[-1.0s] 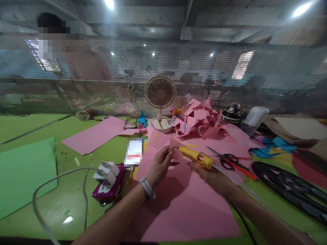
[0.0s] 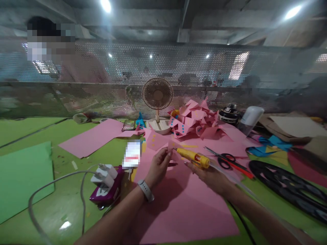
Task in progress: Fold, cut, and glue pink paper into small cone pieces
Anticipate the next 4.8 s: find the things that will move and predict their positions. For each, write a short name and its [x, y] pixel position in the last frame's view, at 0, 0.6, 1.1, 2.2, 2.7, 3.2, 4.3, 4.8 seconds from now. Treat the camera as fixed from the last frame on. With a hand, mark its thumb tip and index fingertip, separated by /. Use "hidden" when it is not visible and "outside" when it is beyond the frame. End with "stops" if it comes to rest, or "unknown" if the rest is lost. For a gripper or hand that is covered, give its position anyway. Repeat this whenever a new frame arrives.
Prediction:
folded pink paper piece: [165, 143] [165, 143] [165, 143] [165, 143] [165, 143] [165, 143] [163, 141] [158, 139]
yellow hot glue gun: [195, 158] [196, 159] hidden hidden [196, 159] hidden [261, 168] [261, 171]
left hand: [175, 153]/[177, 153] [175, 153]/[176, 154] [176, 154]/[177, 154] [175, 154]/[177, 153] [175, 154]/[177, 152] [175, 154]/[177, 154] [170, 148]/[169, 152] [165, 145]/[165, 148]

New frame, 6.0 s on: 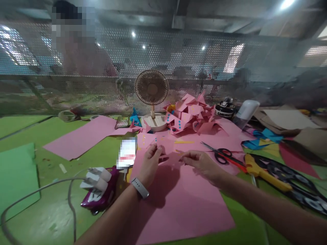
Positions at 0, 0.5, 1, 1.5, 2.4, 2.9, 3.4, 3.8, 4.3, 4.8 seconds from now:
folded pink paper piece: [155, 142] [162, 145] [161, 144] [163, 144] [167, 144] [167, 143] [167, 144] [167, 144] [167, 144] [172, 143]
left hand: [164, 146]/[163, 152] [171, 151]/[168, 153] [173, 152]/[172, 156] [174, 153]/[173, 156] [175, 152]/[174, 158] [175, 152]/[174, 159] [175, 153]/[175, 159] [175, 154]/[174, 162] [177, 154]/[174, 162] [170, 152]/[172, 147]
right hand: [181, 158]/[180, 160] [173, 151]/[173, 150] [176, 150]/[172, 147] [180, 147]/[177, 142] [179, 149]/[175, 147] [178, 151]/[175, 147] [177, 153]/[174, 148] [178, 154]/[174, 151] [179, 154]/[175, 147] [186, 148]/[183, 141]

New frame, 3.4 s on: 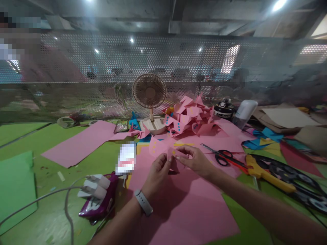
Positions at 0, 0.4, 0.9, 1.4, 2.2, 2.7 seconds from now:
folded pink paper piece: [166, 148] [166, 148] [166, 149] [172, 147] [175, 145] [165, 146]
left hand: [175, 157]/[175, 163] [175, 158]/[174, 166] [176, 158]/[174, 166] [169, 156]/[172, 151] [171, 156]/[172, 160] [171, 155]/[171, 156]
right hand: [177, 157]/[174, 152] [178, 158]/[174, 155] [179, 158]/[175, 151] [186, 152]/[183, 144] [188, 149]/[186, 143] [205, 136]/[200, 131]

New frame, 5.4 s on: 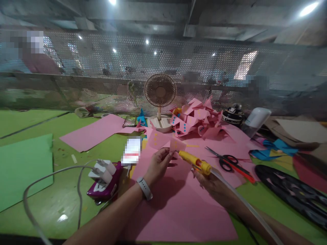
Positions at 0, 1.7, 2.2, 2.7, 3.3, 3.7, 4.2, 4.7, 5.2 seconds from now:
yellow hot glue gun: hidden hidden hidden [198, 165] [263, 177] [268, 186] [270, 188] stops
left hand: [176, 153]/[176, 153] [176, 153]/[177, 153] [176, 153]/[176, 154] [176, 153]/[176, 154] [171, 150]/[170, 152] [170, 149]/[170, 150] [171, 149]/[169, 152] [172, 150]/[171, 152] [173, 151]/[173, 156]

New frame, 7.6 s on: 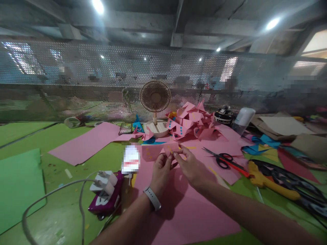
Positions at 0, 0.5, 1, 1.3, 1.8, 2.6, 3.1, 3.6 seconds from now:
folded pink paper piece: [162, 150] [162, 151] [162, 151] [163, 150] [164, 151] [164, 151] [169, 153] [171, 153]
left hand: [175, 155]/[173, 158] [173, 156]/[171, 160] [176, 157]/[174, 160] [176, 157]/[176, 159] [177, 156]/[177, 156] [177, 157]/[177, 159] [178, 158]/[178, 162] [183, 160]/[182, 169]
right hand: [176, 153]/[174, 152] [174, 154]/[173, 151] [178, 153]/[176, 154] [178, 155]/[177, 156] [179, 155]/[178, 155] [179, 156]/[180, 155] [185, 153]/[184, 153] [186, 156]/[186, 157]

